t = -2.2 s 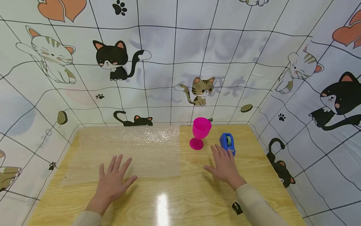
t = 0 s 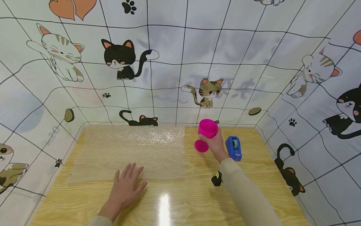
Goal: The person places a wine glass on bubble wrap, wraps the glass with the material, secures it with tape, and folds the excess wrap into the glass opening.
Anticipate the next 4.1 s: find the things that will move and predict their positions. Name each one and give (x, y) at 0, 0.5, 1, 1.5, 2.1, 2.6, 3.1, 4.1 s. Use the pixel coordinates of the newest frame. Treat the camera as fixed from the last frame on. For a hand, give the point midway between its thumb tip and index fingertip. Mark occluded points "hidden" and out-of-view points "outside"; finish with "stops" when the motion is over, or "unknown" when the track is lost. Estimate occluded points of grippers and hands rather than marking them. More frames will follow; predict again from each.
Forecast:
pink plastic wine glass: (206, 134) (207, 133) (206, 135) (208, 139) (208, 143) (208, 144) (207, 147) (205, 153)
clear bubble wrap sheet: (131, 153) (131, 153) (131, 153) (131, 153) (131, 152) (130, 153) (133, 153) (150, 158)
left hand: (147, 176) (145, 173) (128, 163) (116, 159) (115, 162) (116, 164) (118, 165) (128, 170)
right hand: (209, 130) (210, 129) (209, 129) (210, 131) (211, 135) (210, 136) (209, 138) (206, 143)

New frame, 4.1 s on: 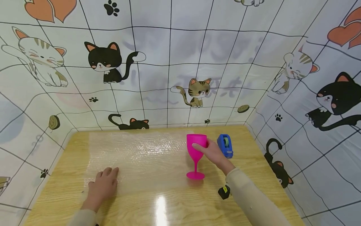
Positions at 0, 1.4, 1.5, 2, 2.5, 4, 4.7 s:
pink plastic wine glass: (196, 153) (178, 166) (176, 167) (169, 169) (159, 170) (141, 173) (134, 175)
clear bubble wrap sheet: (142, 161) (161, 168) (162, 168) (167, 169) (169, 169) (171, 168) (172, 168)
left hand: (119, 175) (133, 180) (134, 181) (134, 181) (134, 181) (126, 178) (125, 179)
right hand: (197, 143) (179, 154) (178, 155) (170, 157) (160, 159) (141, 163) (138, 164)

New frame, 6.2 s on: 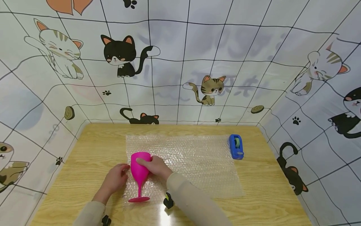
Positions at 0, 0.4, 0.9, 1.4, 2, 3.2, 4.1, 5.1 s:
left hand: (130, 172) (127, 168) (127, 167) (127, 166) (132, 164) (135, 162) (137, 162) (140, 160)
right hand: (144, 163) (146, 162) (146, 162) (147, 162) (147, 162) (151, 161) (152, 161) (155, 159)

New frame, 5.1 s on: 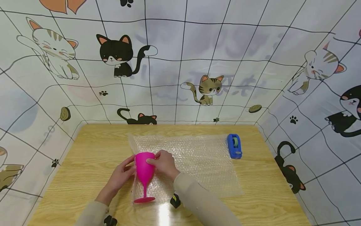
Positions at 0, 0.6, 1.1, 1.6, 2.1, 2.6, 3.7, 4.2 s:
pink plastic wine glass: (145, 173) (147, 173) (150, 173) (153, 172) (156, 171) stops
left hand: (138, 161) (141, 161) (146, 159) (151, 159) (157, 158) (159, 158) (154, 157) (153, 158)
right hand: (153, 160) (154, 159) (156, 161) (157, 161) (159, 162) (161, 162) stops

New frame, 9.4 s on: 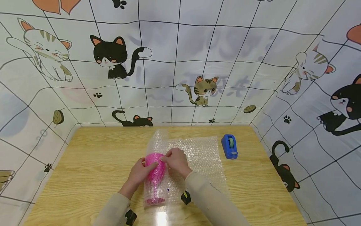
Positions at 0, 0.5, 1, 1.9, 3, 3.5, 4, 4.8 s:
clear bubble wrap sheet: (180, 168) (181, 167) (181, 167) (175, 170) stops

